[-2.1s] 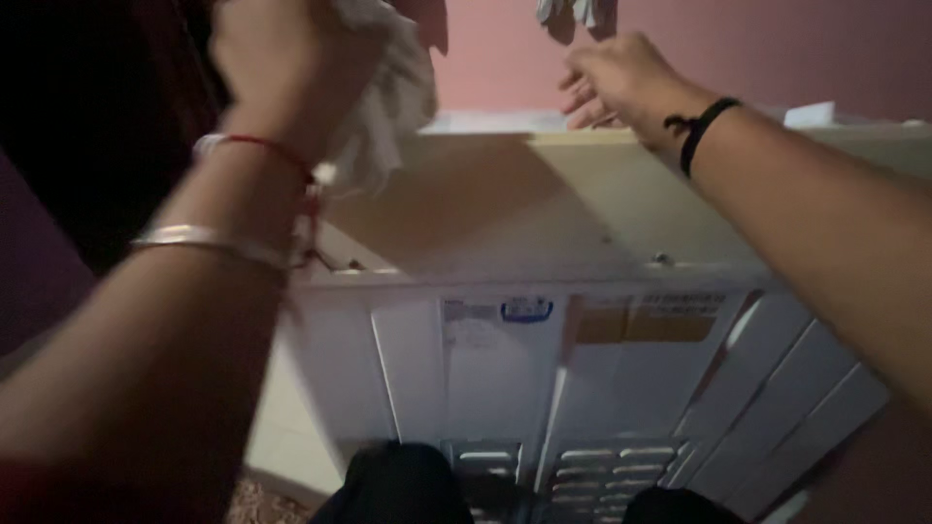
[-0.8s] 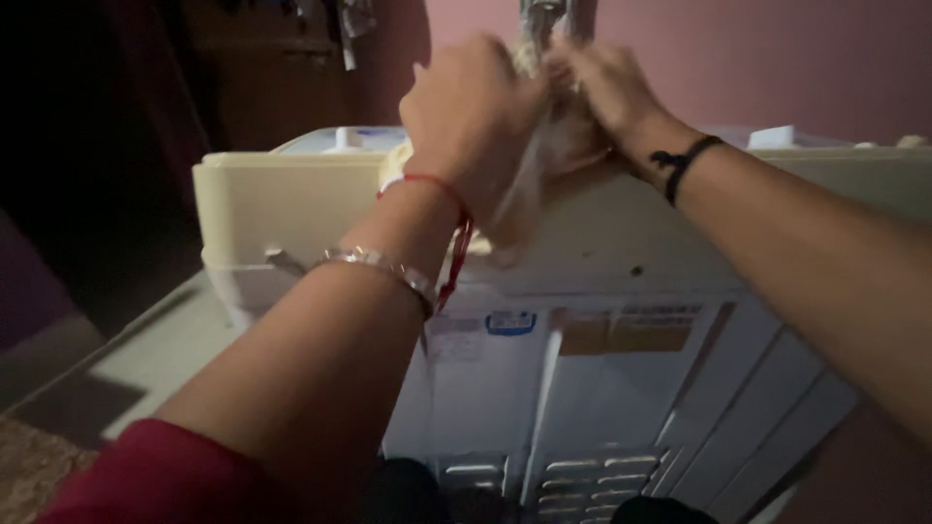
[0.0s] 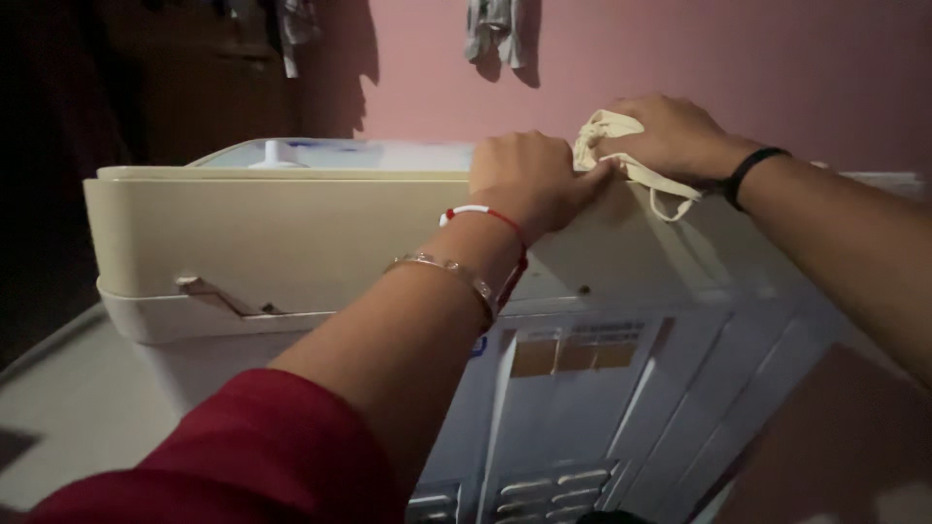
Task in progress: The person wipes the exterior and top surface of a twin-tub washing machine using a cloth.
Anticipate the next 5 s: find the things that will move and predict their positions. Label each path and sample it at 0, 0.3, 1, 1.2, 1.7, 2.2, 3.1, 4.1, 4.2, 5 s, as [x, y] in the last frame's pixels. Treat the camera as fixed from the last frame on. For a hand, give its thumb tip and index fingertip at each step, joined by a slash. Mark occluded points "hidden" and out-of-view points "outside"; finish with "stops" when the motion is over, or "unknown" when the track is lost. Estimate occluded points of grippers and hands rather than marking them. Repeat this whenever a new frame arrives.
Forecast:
pale yellow cloth: [623, 154] [657, 149] [649, 177] [632, 144] [646, 205] [632, 175] [643, 138] [615, 166] [628, 173] [630, 157]
left hand: [621, 163]/[551, 192] [614, 165]/[549, 199] [607, 159]/[542, 187] [604, 161]/[543, 180] [609, 164]/[543, 188] [598, 159]/[544, 184] [601, 164]/[545, 188] [597, 158]/[545, 190] stops
right hand: [603, 152]/[608, 127] [629, 124]/[639, 102] [622, 137]/[625, 117] [614, 119]/[616, 107] [630, 157]/[619, 150] [618, 147]/[620, 127] [644, 89]/[648, 79] [591, 160]/[591, 134] [610, 143]/[614, 122] [626, 141]/[639, 120]

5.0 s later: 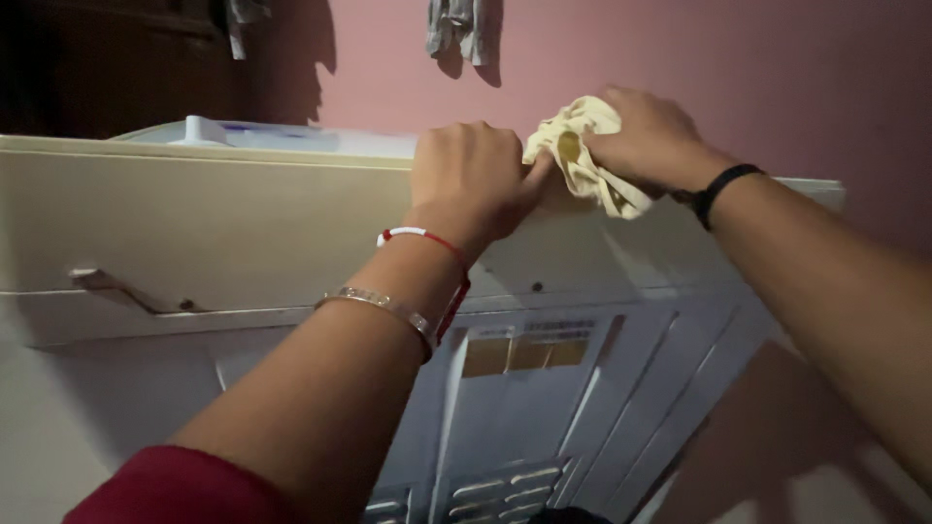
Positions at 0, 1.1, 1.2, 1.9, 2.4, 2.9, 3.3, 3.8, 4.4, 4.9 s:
pale yellow cloth: [585, 154] [576, 94] [563, 154] [583, 92] [553, 138] [589, 94] [563, 144] [581, 99] [559, 142] [560, 147]
right hand: [581, 138]/[595, 117] [586, 48]/[597, 24] [549, 134]/[549, 110] [592, 53]/[597, 31] [548, 138]/[551, 122] [618, 58]/[617, 42] [564, 143]/[576, 124] [591, 87]/[609, 50] [558, 136]/[563, 117] [565, 141]/[540, 119]

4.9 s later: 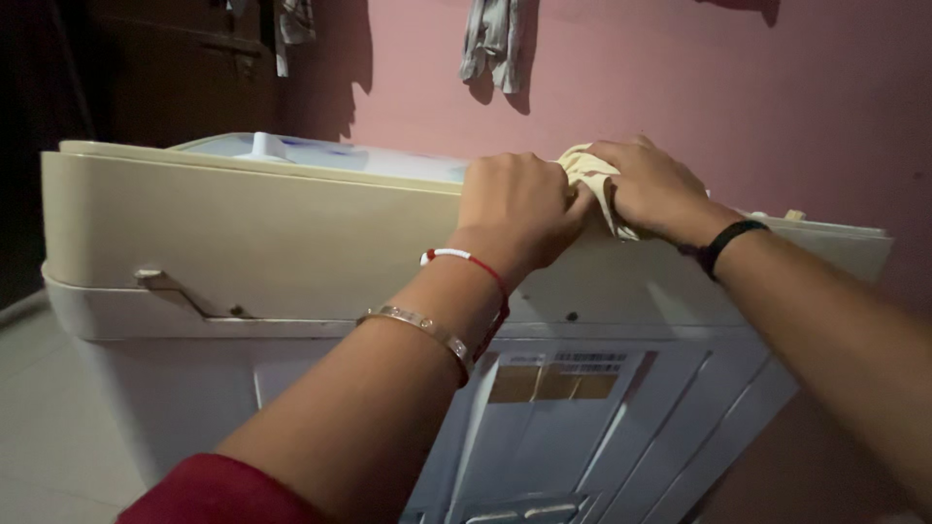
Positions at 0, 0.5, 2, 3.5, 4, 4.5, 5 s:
pale yellow cloth: [594, 183] [606, 191] [623, 94] [647, 187] [679, 165] [619, 189] [677, 156]
right hand: [599, 179]/[575, 157] [613, 177]/[620, 153] [655, 64]/[654, 60] [664, 190]/[663, 166] [702, 160]/[709, 141] [627, 191]/[632, 177] [704, 115]/[710, 121]

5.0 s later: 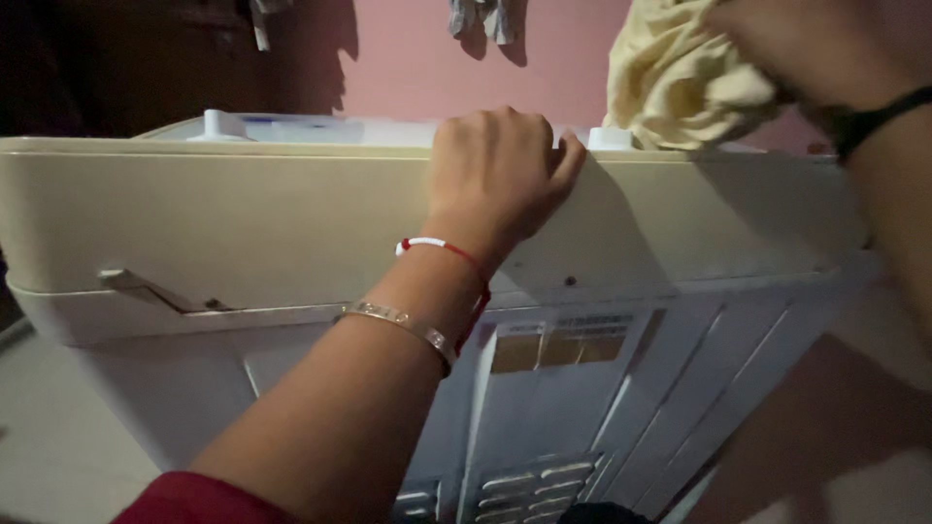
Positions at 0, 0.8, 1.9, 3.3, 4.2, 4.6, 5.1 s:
pale yellow cloth: [681, 79] [611, 86] [596, 95] [586, 71] [567, 102] [570, 127] [577, 122]
left hand: [572, 133]/[531, 170] [568, 127]/[519, 163] [566, 129]/[526, 162] [534, 160]/[518, 160] [550, 146]/[510, 164] [553, 137]/[509, 165] [561, 129]/[513, 164]
right hand: [712, 24]/[720, 32] [608, 61]/[607, 51] [605, 85]/[602, 78] outside/[606, 10] [569, 61]/[585, 46] [561, 106]/[568, 87] [564, 106]/[564, 95]

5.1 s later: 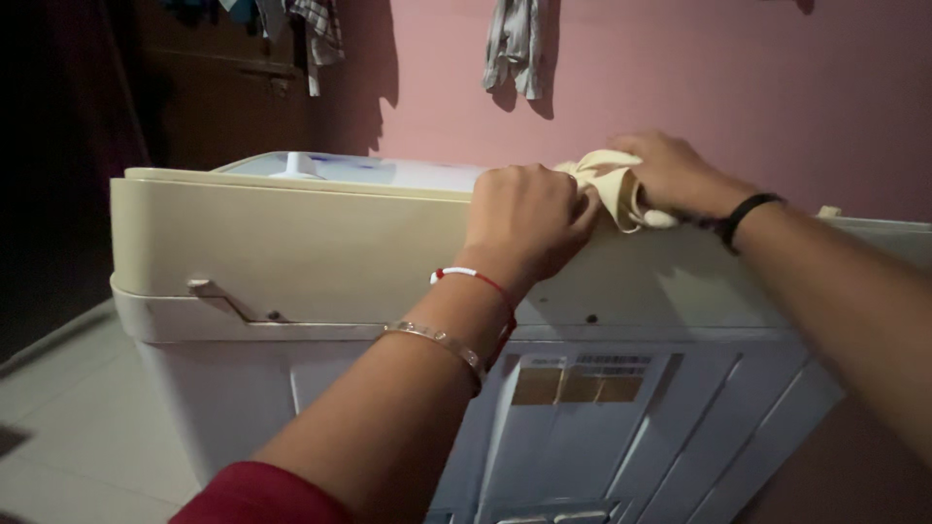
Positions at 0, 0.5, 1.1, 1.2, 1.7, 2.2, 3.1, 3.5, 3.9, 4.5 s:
pale yellow cloth: [612, 186] [614, 184] [610, 181] [624, 181] [609, 190] [604, 188] [705, 196] [734, 173] [727, 202] [725, 191]
right hand: [600, 172]/[600, 163] [612, 163]/[631, 149] [598, 168]/[616, 140] [620, 164]/[635, 140] [597, 176]/[606, 155] [597, 169]/[615, 156] [695, 185]/[701, 168] [747, 142]/[759, 133] [730, 185]/[743, 164] [735, 178]/[746, 158]

